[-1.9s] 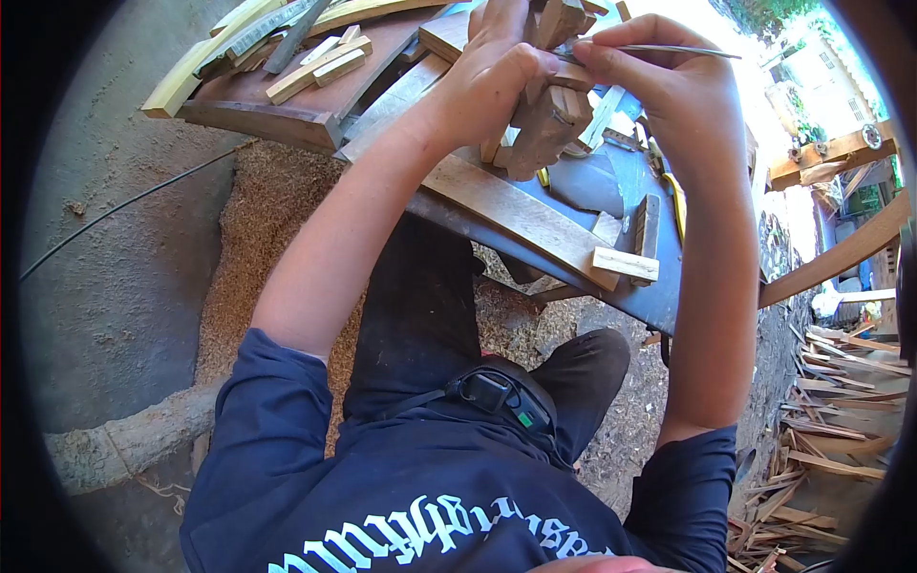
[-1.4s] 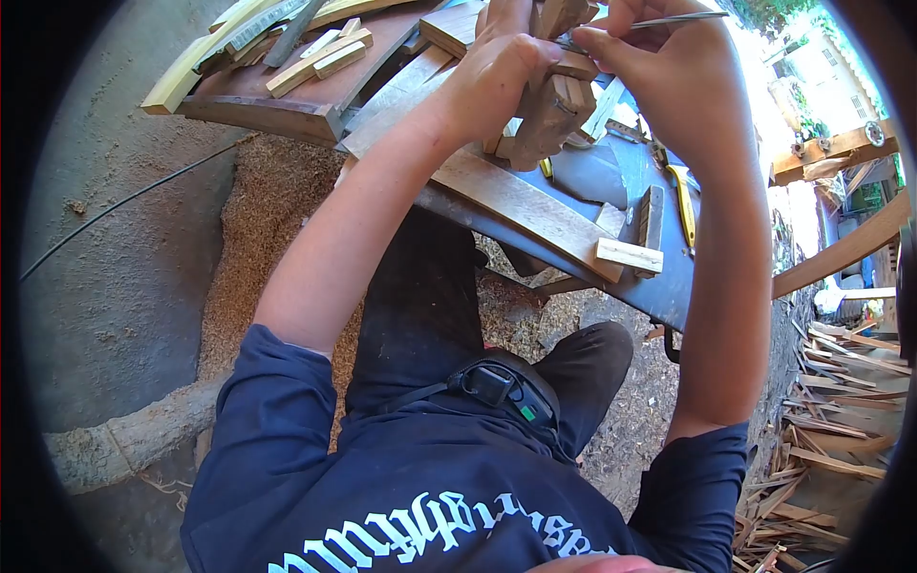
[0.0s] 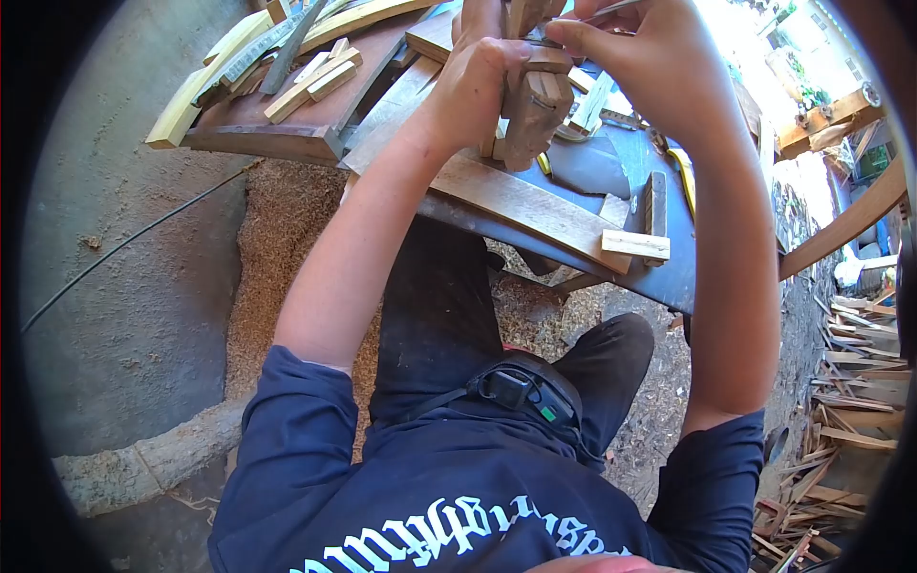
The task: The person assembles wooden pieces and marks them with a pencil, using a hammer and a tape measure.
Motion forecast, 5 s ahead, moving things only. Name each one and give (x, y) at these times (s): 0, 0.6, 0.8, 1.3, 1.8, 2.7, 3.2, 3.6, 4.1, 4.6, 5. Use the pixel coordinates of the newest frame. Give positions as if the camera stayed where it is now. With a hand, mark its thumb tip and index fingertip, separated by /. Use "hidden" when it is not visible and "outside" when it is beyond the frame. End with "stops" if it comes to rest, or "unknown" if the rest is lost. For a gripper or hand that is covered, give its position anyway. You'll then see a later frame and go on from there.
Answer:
thin silver pencil: (613, 9) hidden hidden hidden hidden (737, 287) stops
L-shaped joined wooden piece: (640, 244) (640, 244) (640, 244) (640, 244) (640, 244) (650, 243) (627, 58) (573, 39) (566, 41) stops
left hand: (508, 43)/(522, 43) (507, 43)/(535, 40) (508, 44)/(539, 39) (493, 38)/(523, 39) (494, 46)/(517, 36) (612, 247)/(620, 223) (561, 68)/(556, 21) (522, 51)/(511, 13) (519, 42)/(515, 11) (518, 42)/(514, 12) (517, 46)/(526, 12)
right hand: (561, 27)/(576, 35) (567, 38)/(588, 49) (569, 40)/(589, 49) (572, 50)/(594, 64) (594, 64)/(625, 74) (708, 254)/(716, 243) (709, 255)/(713, 249) stops

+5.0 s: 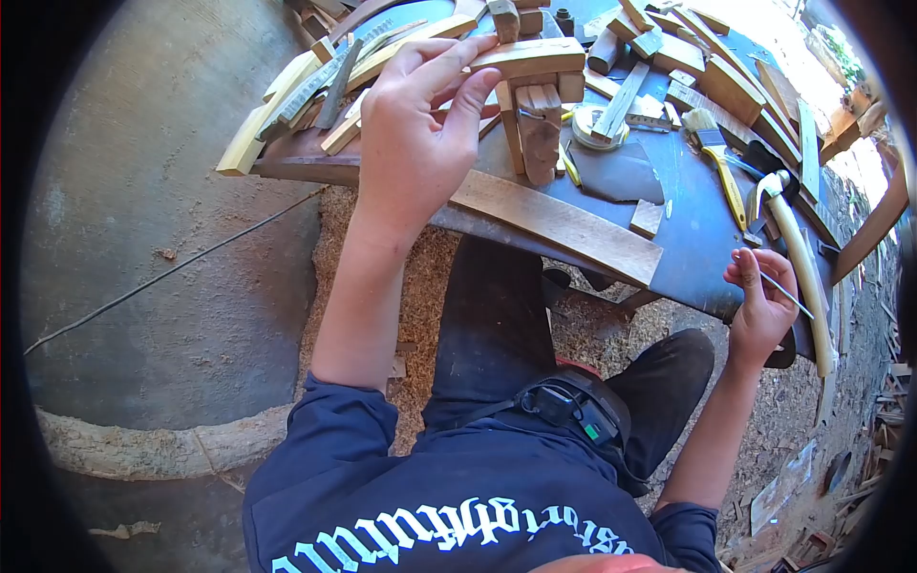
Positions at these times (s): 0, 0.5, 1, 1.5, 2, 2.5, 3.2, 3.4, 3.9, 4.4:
thin silver pencil: (775, 285) (762, 278) (735, 200) (605, 124) (612, 118) (609, 118) (603, 119) (608, 112) (606, 112) (603, 122)
L-shaped joined wooden piece: (536, 59) (529, 60) (526, 64) (505, 64) (504, 61) stops
left hand: (495, 70)/(498, 37) (493, 74)/(489, 39) (500, 96)/(488, 38) (478, 81)/(477, 43) stops
right hand: (744, 252)/(751, 250) (724, 256)/(729, 248) (675, 175)/(668, 153) (552, 99)/(547, 83) (551, 91)/(554, 79) (548, 90)/(554, 80) (547, 94)/(556, 86) (545, 83)/(552, 73) (547, 82)/(551, 70) (545, 88)/(554, 82)

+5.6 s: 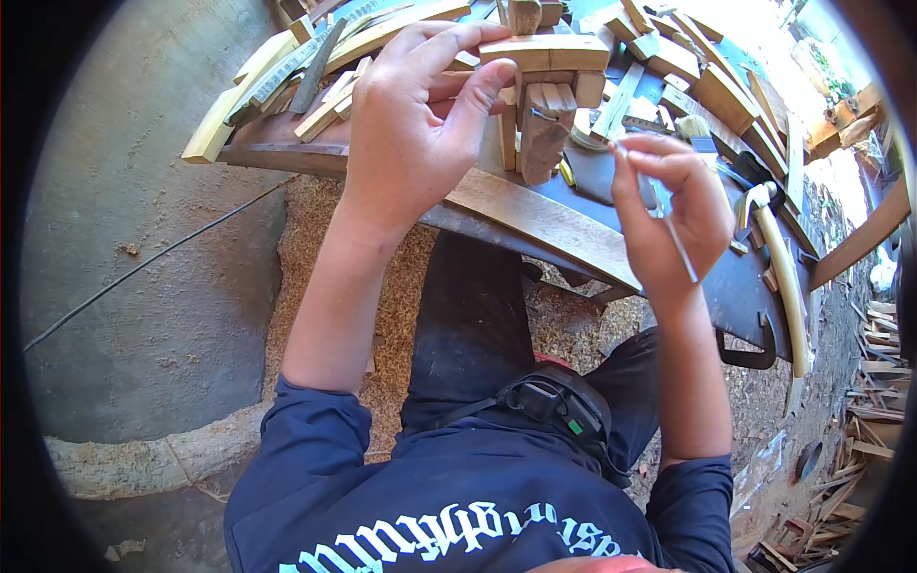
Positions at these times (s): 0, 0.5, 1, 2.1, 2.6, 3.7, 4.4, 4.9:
thin silver pencil: (662, 215) (648, 240) (645, 240) (697, 212) hidden (723, 270) stops
L-shaped joined wooden piece: (553, 54) (557, 55) (556, 57) (638, 96) (721, 270) (720, 344) (706, 268) (708, 307)
left hand: (501, 63)/(503, 30) (510, 65)/(508, 30) (508, 67)/(510, 30) (582, 110)/(578, 56) (680, 272)/(693, 224) (691, 342)/(738, 339) (667, 260)/(708, 279) (664, 312)/(708, 315)
right hand: (617, 157)/(634, 161) (622, 205)/(635, 207) (619, 204)/(632, 205) (693, 193)/(695, 183) (735, 263)/(741, 220) (714, 363)/(735, 331) (694, 246)/(684, 233) (732, 307)/(732, 300)

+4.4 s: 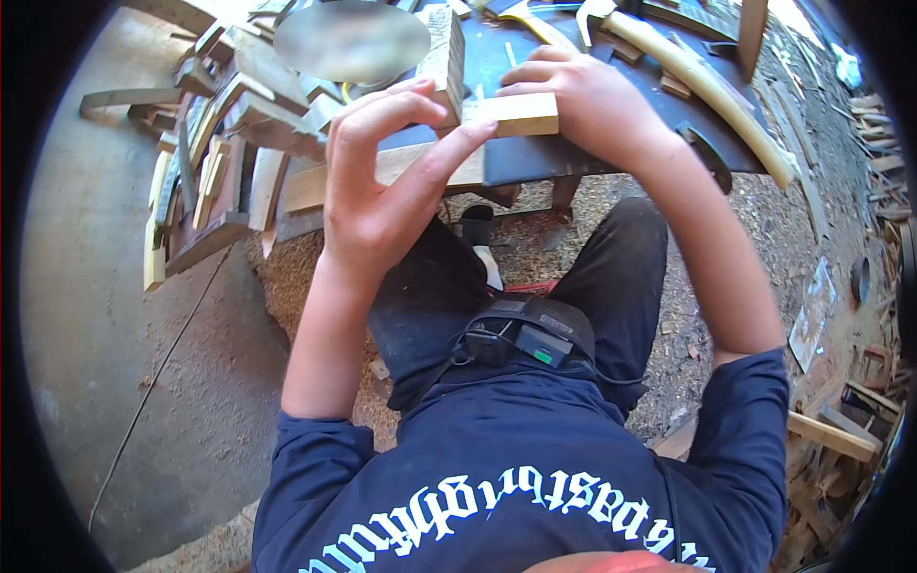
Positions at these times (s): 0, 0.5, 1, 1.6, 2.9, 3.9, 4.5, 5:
thin silver pencil: (510, 57) (510, 57) (510, 57) (624, 114) (656, 103) (653, 105) (658, 118) (652, 209)
L-shaped joined wooden piece: (494, 115) (563, 154) (567, 158) (572, 149) (567, 150) (567, 150) (566, 147) (560, 148)
left hand: (452, 138)/(486, 125) (515, 190)/(562, 162) (542, 175)/(565, 117) (547, 162)/(559, 112) stops
right hand: (537, 100)/(516, 95) (626, 138)/(619, 131) (644, 177)/(623, 156) (643, 111)/(631, 89) (600, 124)/(605, 117) (595, 131)/(602, 125) (587, 152)/(596, 146) (583, 179)/(602, 184)

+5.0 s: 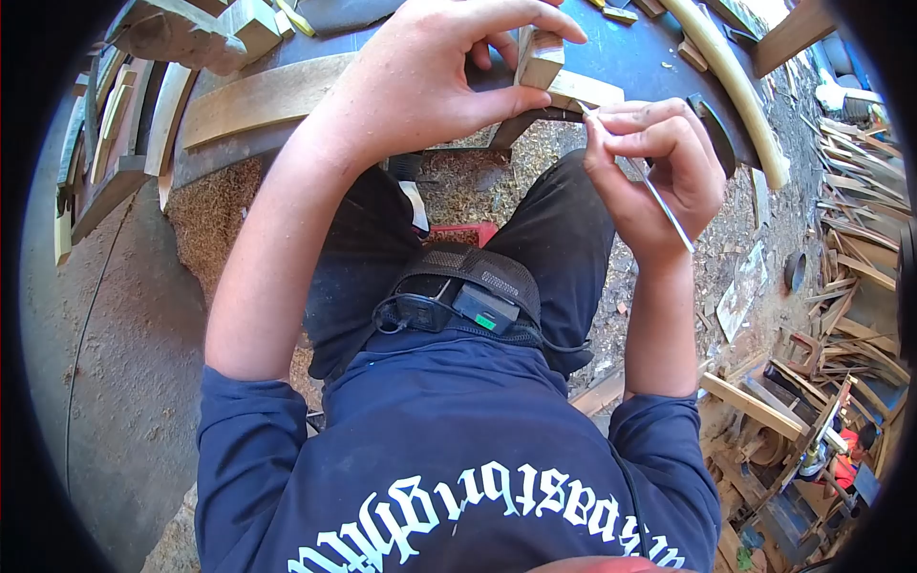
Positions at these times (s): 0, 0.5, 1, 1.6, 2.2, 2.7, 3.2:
thin silver pencil: (640, 175) (638, 174) (620, 184) (624, 185) (674, 105) (667, 91) (666, 91)
left hand: (539, 93)/(572, 38) (533, 94)/(568, 42) (534, 93)/(570, 39) (530, 93)/(571, 37) stops
right hand: (584, 127)/(612, 140) (584, 124)/(616, 142) (573, 133)/(601, 149) (573, 129)/(602, 143) (599, 79)/(622, 85) (591, 74)/(622, 80) (598, 80)/(625, 87)

